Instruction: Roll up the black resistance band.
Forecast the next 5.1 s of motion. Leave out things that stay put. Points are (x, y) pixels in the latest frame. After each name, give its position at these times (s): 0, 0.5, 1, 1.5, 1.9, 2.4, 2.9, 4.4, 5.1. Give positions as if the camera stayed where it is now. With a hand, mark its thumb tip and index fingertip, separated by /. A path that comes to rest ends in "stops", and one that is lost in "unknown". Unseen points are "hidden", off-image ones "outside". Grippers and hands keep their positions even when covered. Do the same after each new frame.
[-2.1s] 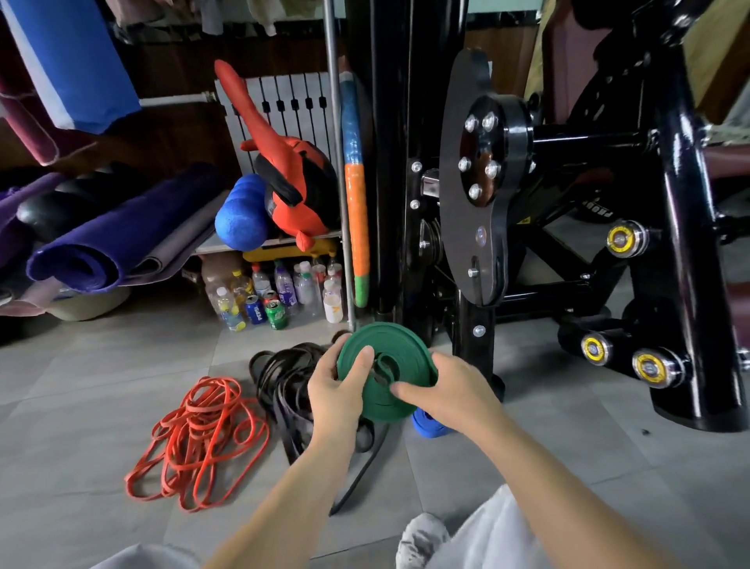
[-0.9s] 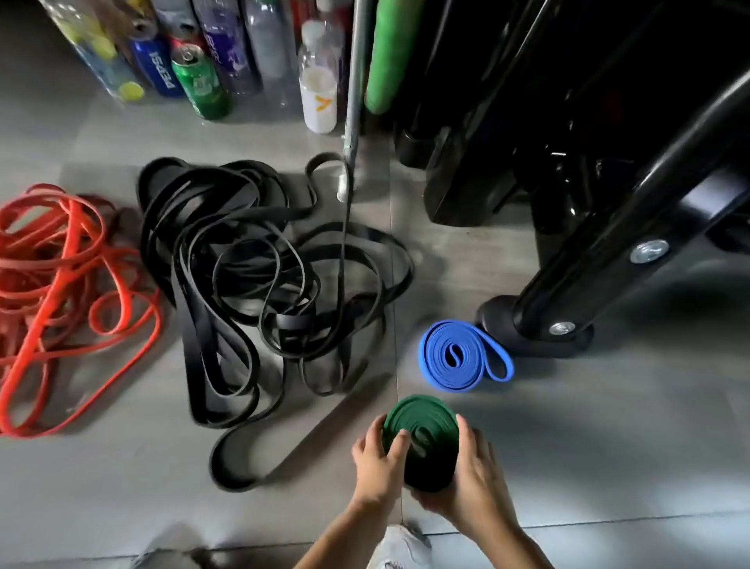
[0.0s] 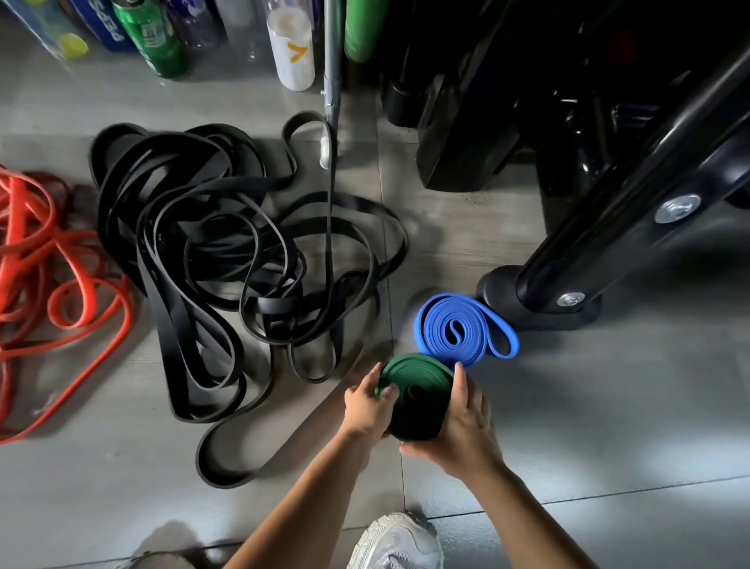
black resistance band with white logo: (234, 270) (234, 270) (257, 286) (196, 316) hidden hidden hidden hidden hidden
left hand: (389, 386)/(379, 360) (382, 384)/(365, 365) (279, 339)/(287, 326) (151, 388)/(170, 314) unknown
right hand: (398, 447)/(459, 362) (444, 393)/(480, 365) (295, 339)/(299, 308) (211, 367)/(213, 322) unknown

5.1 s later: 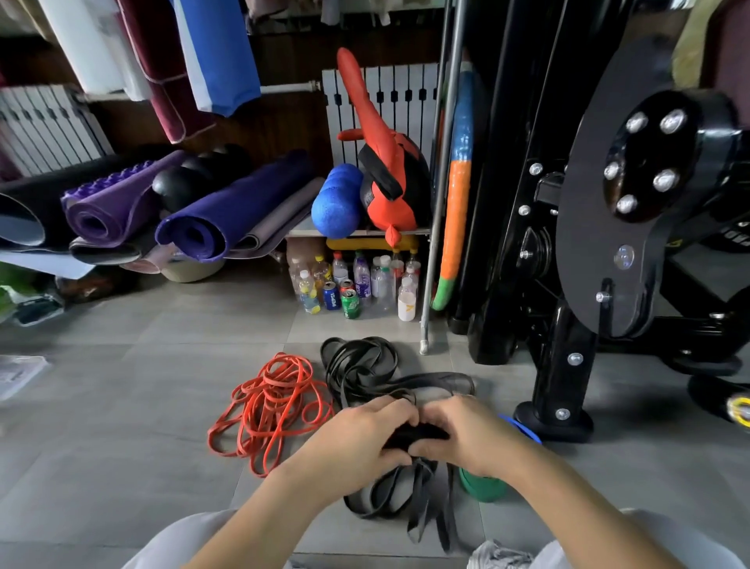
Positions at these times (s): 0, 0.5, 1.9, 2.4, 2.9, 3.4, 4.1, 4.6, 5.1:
black resistance band with white logo: (412, 436) (398, 419) (399, 516) (394, 478) (410, 503) (405, 475) (416, 524) (413, 499) (419, 522)
left hand: (409, 452)/(418, 416) (399, 422)/(392, 398) (397, 529)/(428, 468) (375, 484)/(385, 454) (399, 518)/(424, 478) (391, 487)/(383, 442) (405, 520)/(443, 483) (414, 507)/(390, 436) (417, 531)/(442, 471)
right hand: (406, 449)/(412, 451) (403, 441)/(400, 413) (401, 524)/(392, 522) (405, 511)/(392, 468) (407, 518)/(400, 503) (414, 514)/(406, 467) (426, 533)/(418, 510) (427, 529)/(419, 500) (427, 538)/(423, 506)

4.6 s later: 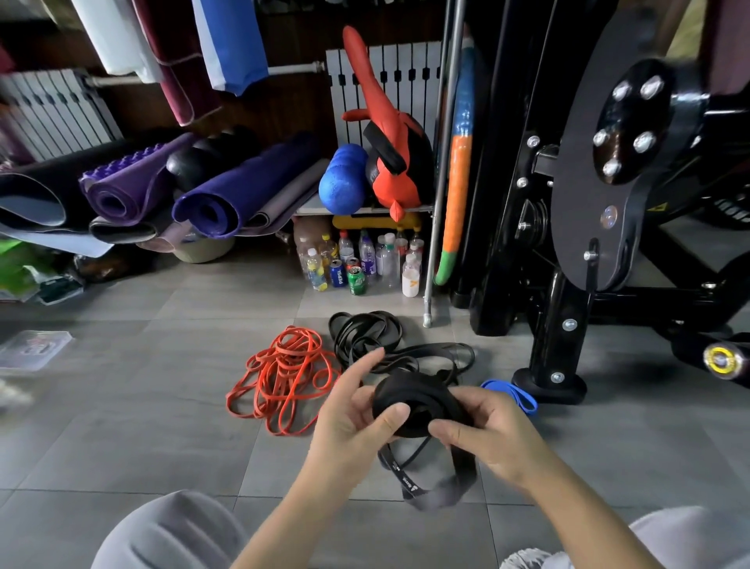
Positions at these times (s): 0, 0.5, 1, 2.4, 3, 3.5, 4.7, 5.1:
black resistance band with white logo: (416, 406) (421, 421) (400, 387) (405, 397) (416, 410) (407, 380) (394, 333) (406, 353)
left hand: (417, 410)/(397, 358) (420, 426)/(440, 379) (392, 381)/(391, 360) (399, 391)/(415, 366) (418, 415)/(424, 391) (397, 370)/(405, 346) (391, 329)/(393, 286) (417, 333)/(441, 302)
right hand: (427, 429)/(421, 408) (427, 432)/(424, 416) (414, 406)/(409, 375) (416, 413)/(420, 390) (420, 419)/(408, 404) (419, 403)/(421, 370) (417, 347)/(408, 325) (430, 364)/(417, 337)

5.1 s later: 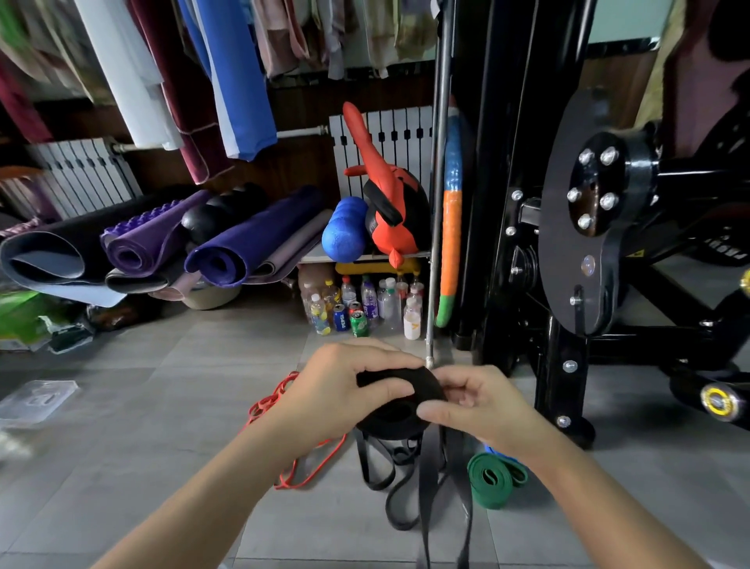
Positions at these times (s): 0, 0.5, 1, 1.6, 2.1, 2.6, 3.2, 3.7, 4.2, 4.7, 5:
black resistance band with white logo: (397, 401) (402, 431) (399, 445) (399, 423) (392, 430) (380, 449) (293, 318) (250, 344) (282, 346) (290, 333) (260, 355)
left hand: (407, 382)/(427, 353) (399, 431)/(408, 413) (395, 465)/(381, 443) (400, 428)/(396, 407) (389, 435)/(387, 417) (400, 445)/(384, 432) (277, 299)/(281, 296) (241, 326)/(241, 328) (275, 329)/(276, 327) (285, 317)/(285, 313) (257, 337)/(257, 334)
right hand: (421, 411)/(409, 385) (412, 439)/(410, 414) (409, 453)/(410, 442) (424, 455)/(411, 412) (418, 438)/(405, 417) (403, 449)/(395, 427) (444, 491)/(447, 492) (502, 423)/(489, 432) (482, 433)/(488, 448) (499, 436)/(491, 435) (527, 424)/(521, 437)

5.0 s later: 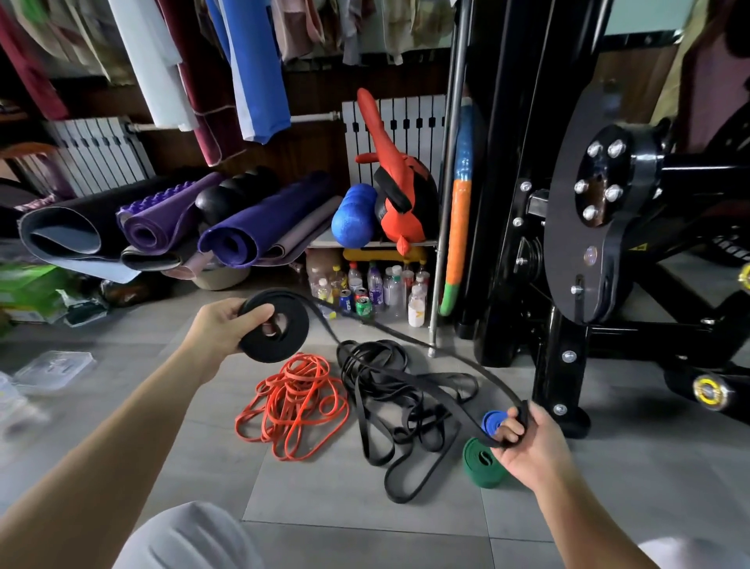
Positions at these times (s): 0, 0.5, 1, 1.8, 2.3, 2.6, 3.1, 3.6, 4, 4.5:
black resistance band with white logo: (274, 326) (358, 356) (359, 363) (378, 398) (388, 394) (386, 416) (393, 399) (388, 401) (384, 394) (388, 403)
left hand: (272, 309)/(272, 307) (358, 346)/(359, 340) (363, 358)/(358, 353) (384, 398)/(379, 384) (384, 398)/(381, 379) (399, 415)/(390, 399) (394, 401)/(398, 383) (389, 407)/(380, 401) (379, 394)/(380, 372) (393, 402)/(383, 388)
right hand: (522, 404)/(515, 414) (415, 376)/(413, 360) (391, 371)/(387, 347) (397, 418)/(393, 393) (413, 406)/(404, 384) (396, 418)/(389, 397) (416, 421)/(409, 397) (408, 416)/(401, 389) (412, 406)/(407, 377) (411, 400)/(405, 372)

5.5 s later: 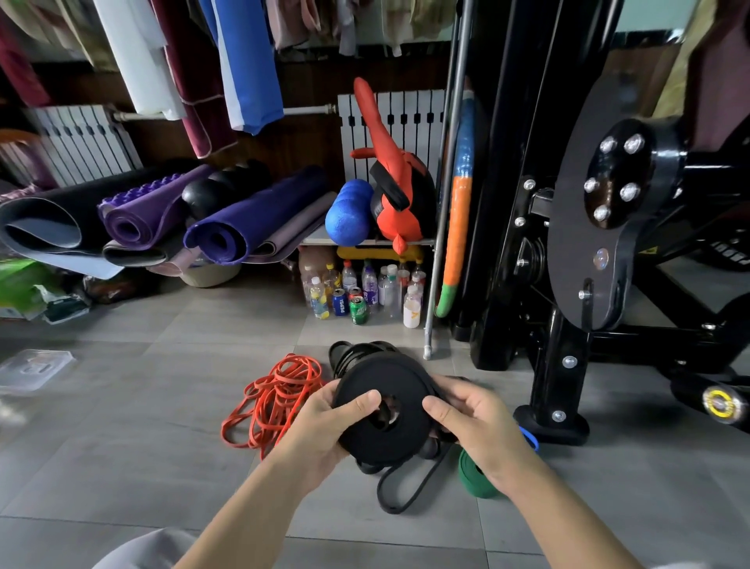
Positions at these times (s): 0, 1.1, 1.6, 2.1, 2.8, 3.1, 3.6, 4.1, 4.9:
black resistance band with white logo: (386, 408) (383, 422) (445, 394) (473, 355) (503, 458) (533, 463) (529, 454) (517, 435) (517, 435)
plain black resistance band: (404, 469) (404, 469) (404, 469) (404, 469) (404, 469) (404, 469) (404, 469) (404, 469) (400, 353)
left hand: (381, 398)/(386, 381) (394, 379)/(393, 368) (432, 362)/(436, 367) (465, 360)/(465, 368) (504, 481)/(501, 480) (484, 496)/(480, 498) (482, 484)/(481, 485) (452, 452)/(451, 461) (411, 424)/(411, 394)
right hand: (423, 404)/(415, 377) (416, 399)/(417, 373) (428, 403)/(451, 353) (472, 387)/(497, 378) (523, 498)/(533, 491) (549, 492)/(556, 478) (545, 482)/(554, 458) (515, 450)/(523, 429) (415, 411)/(414, 406)

